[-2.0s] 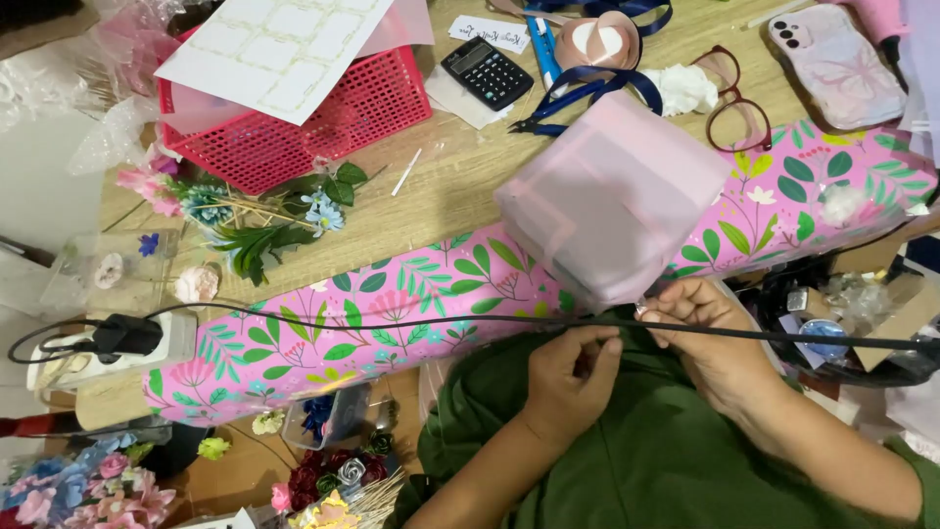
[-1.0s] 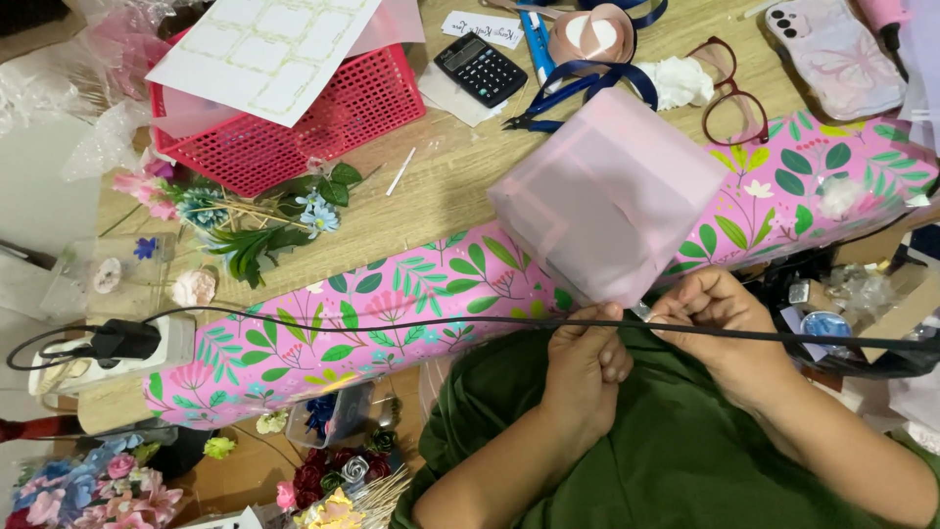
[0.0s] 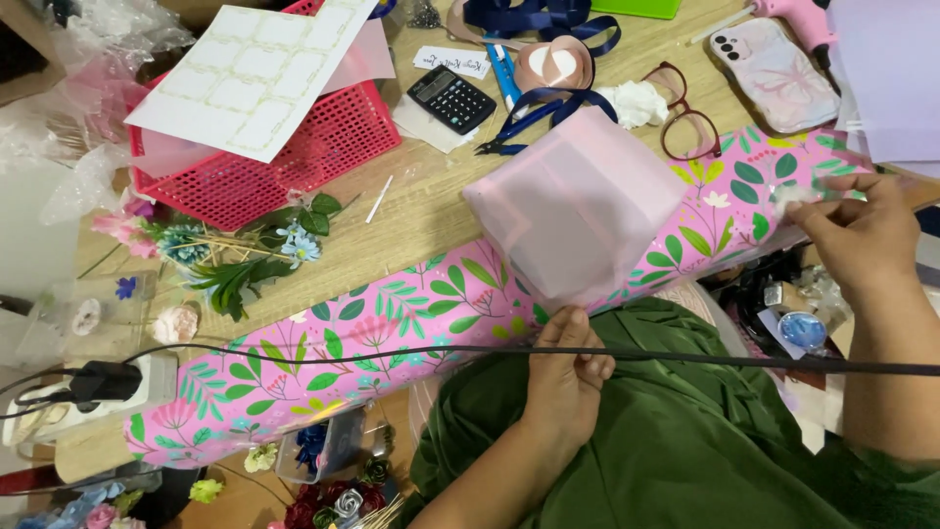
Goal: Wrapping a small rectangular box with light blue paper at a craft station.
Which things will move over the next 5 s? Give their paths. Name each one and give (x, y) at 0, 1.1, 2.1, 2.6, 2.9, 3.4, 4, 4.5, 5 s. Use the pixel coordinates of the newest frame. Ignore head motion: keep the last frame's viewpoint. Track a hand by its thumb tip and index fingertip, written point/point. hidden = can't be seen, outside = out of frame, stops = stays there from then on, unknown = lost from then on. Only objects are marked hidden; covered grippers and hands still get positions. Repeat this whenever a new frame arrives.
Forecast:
light blue wrapped box: (573, 215) (565, 234) (587, 220) (588, 218) (572, 212) (565, 200) (565, 183) (563, 185) (562, 193)
translucent pink wrapping sheet: (574, 206) (567, 238) (594, 210) (595, 207) (575, 198) (567, 188) (570, 172) (567, 176) (579, 180)
left hand: (582, 315)/(580, 316) (569, 319)/(572, 292) (572, 336)/(477, 259) (606, 318)/(485, 222) (615, 279)/(499, 254) (616, 273)/(520, 238) (633, 251)/(588, 262) (623, 243)/(587, 248) (609, 241)/(585, 233)
right hand: (793, 205)/(832, 187) (643, 309)/(653, 289) (715, 230)/(672, 198) (640, 318)/(629, 301) (636, 305)/(639, 271) (655, 257)/(652, 261) (676, 232)/(667, 239) (658, 227)/(664, 243) (657, 262)/(673, 284)

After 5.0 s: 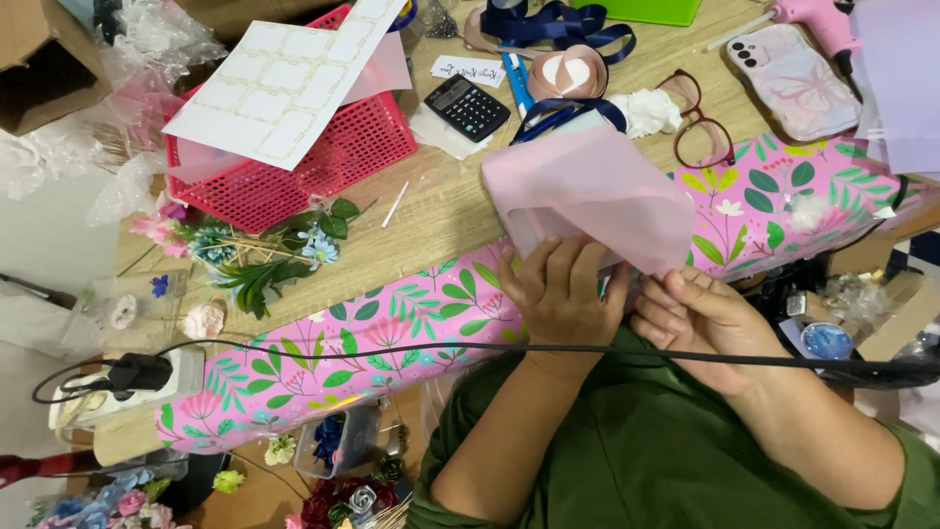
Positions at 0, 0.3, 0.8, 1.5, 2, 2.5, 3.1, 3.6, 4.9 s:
left hand: (621, 256)/(596, 248) (630, 257)/(597, 254) (653, 230)/(659, 221) (654, 238)/(658, 231) stops
right hand: (669, 279)/(685, 301) (698, 263)/(717, 290) (713, 237)/(733, 266) (670, 252)/(684, 239) (665, 261)/(686, 250) (675, 254)/(676, 248) (697, 248)/(701, 248) (716, 246)/(716, 250) (688, 264)/(695, 257)

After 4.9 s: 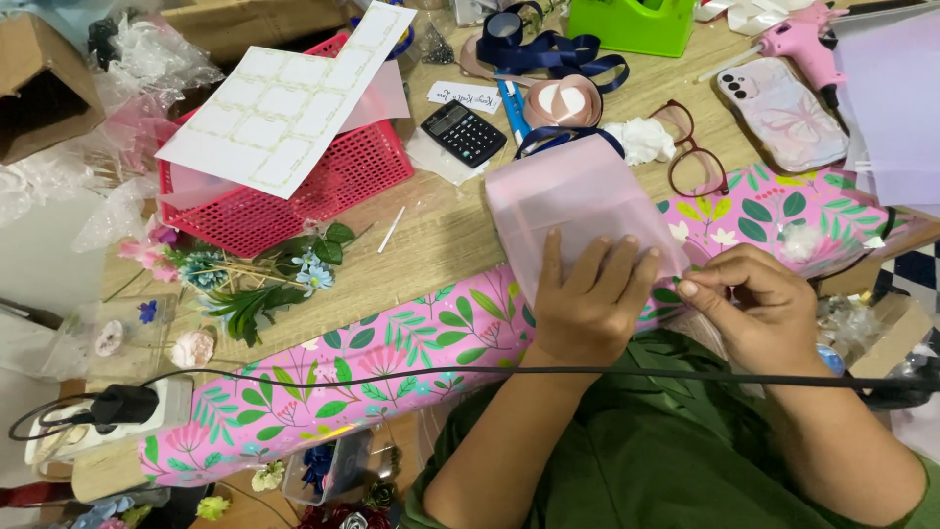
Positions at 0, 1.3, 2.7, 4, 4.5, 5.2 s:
right hand: (684, 286)/(691, 279) (733, 273)/(744, 282) (811, 238)/(829, 231) (678, 279)/(676, 264) (685, 245)/(690, 244) (830, 237)/(842, 222)

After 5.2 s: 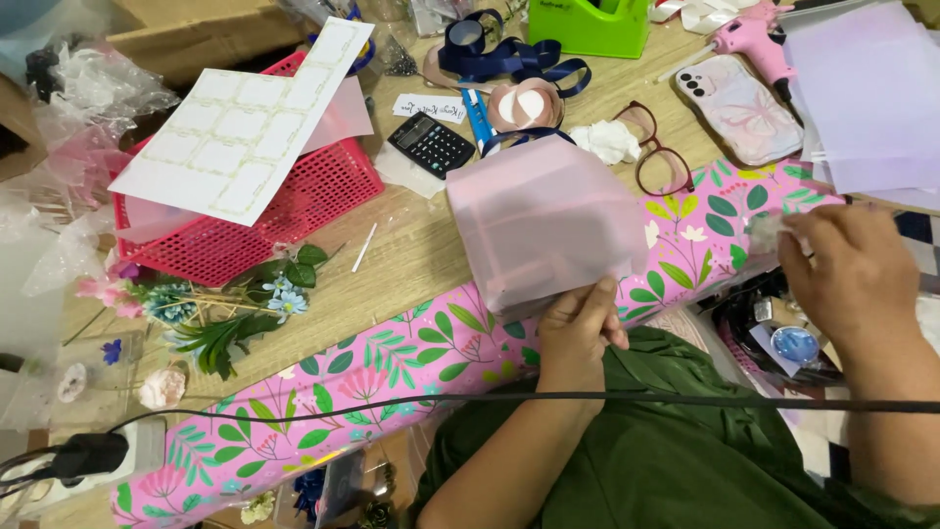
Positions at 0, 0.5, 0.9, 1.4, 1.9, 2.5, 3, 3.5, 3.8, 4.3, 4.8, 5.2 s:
light blue wrapped box: (540, 232) (540, 232) (540, 232) (545, 229) (565, 234) (568, 240) (578, 239) (550, 240) (528, 249) (525, 247) (521, 246) (518, 238)
translucent pink wrapping sheet: (546, 222) (539, 220) (539, 220) (545, 211) (574, 214) (578, 225) (592, 223) (556, 226) (530, 233) (522, 230) (517, 231) (511, 222)
left hand: (610, 282)/(616, 284) (625, 312)/(633, 296) (525, 337)/(525, 325) (535, 328)/(465, 266) (595, 343)/(523, 287) (602, 325)/(534, 270) (508, 258)/(446, 220) (515, 263)/(426, 224) (530, 287)/(417, 265) (588, 309)/(539, 256) (570, 306)/(538, 254) (569, 311)/(554, 263)
right hand: (786, 227)/(796, 212) (768, 249)/(776, 234) (744, 255)/(759, 235) (630, 292)/(645, 216) (628, 277)/(685, 165) (632, 246)/(665, 165) (639, 310)/(697, 245) (597, 325)/(606, 266) (596, 273)/(591, 254) (593, 271)/(592, 277) (597, 272)/(612, 236) (578, 309)/(581, 281)

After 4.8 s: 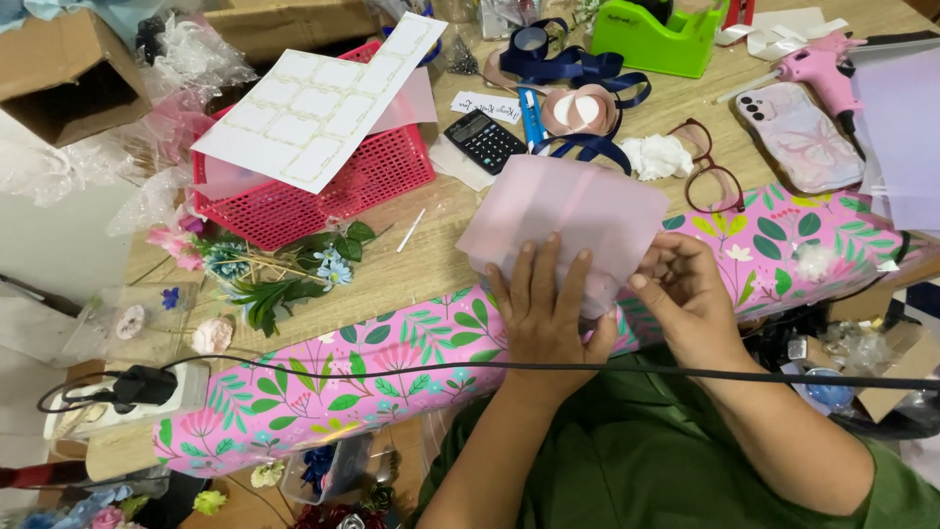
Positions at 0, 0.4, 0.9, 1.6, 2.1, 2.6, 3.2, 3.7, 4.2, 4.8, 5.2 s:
light blue wrapped box: (570, 242) (568, 235) (564, 238) (546, 232) (542, 227) (549, 227) (547, 234) (547, 237) (546, 233) (549, 240) (564, 242)
translucent pink wrapping sheet: (566, 229) (562, 219) (562, 223) (551, 222) (549, 218) (554, 220) (553, 223) (552, 226) (552, 224) (554, 229) (562, 230)
left hand: (610, 305)/(587, 251) (610, 310)/(601, 261) (609, 311)/(600, 264) stops
right hand: (638, 279)/(658, 245) (617, 311)/(624, 283) (623, 306)/(619, 280) (611, 311)/(605, 285) (602, 319)/(616, 301) (600, 320)/(607, 288) (601, 323)/(608, 289) (620, 301)/(609, 277) (611, 295)/(611, 290) (638, 302)/(635, 304) (737, 287)/(734, 285)

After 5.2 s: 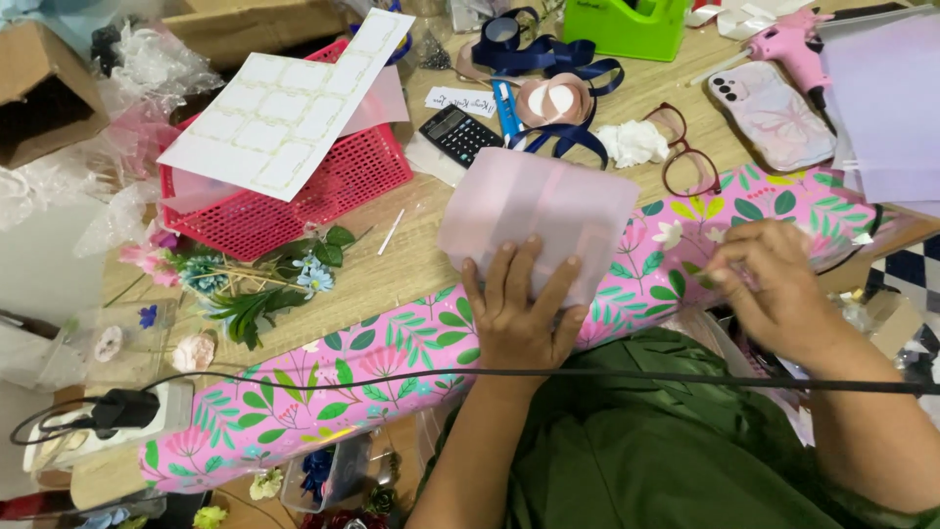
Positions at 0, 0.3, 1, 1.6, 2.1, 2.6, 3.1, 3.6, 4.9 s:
translucent pink wrapping sheet: (539, 225) (540, 224) (542, 228) (515, 228) (501, 246) (545, 356) (558, 386) (624, 366) (627, 363)
left hand: (583, 306)/(575, 261) (587, 306)/(575, 264) (464, 272)/(426, 237) (464, 279)/(417, 244) (464, 313)/(389, 257) (444, 335)/(399, 277) (511, 329)/(502, 291) (535, 327)/(476, 281) (534, 328)/(466, 294)
right hand: (719, 270)/(716, 268) (831, 242)/(835, 235) (802, 232)/(839, 213) (644, 294)/(641, 252) (587, 308)/(583, 287) (593, 345)/(563, 338) (609, 347)/(579, 352) (672, 307)/(649, 316) (518, 288)/(492, 251)

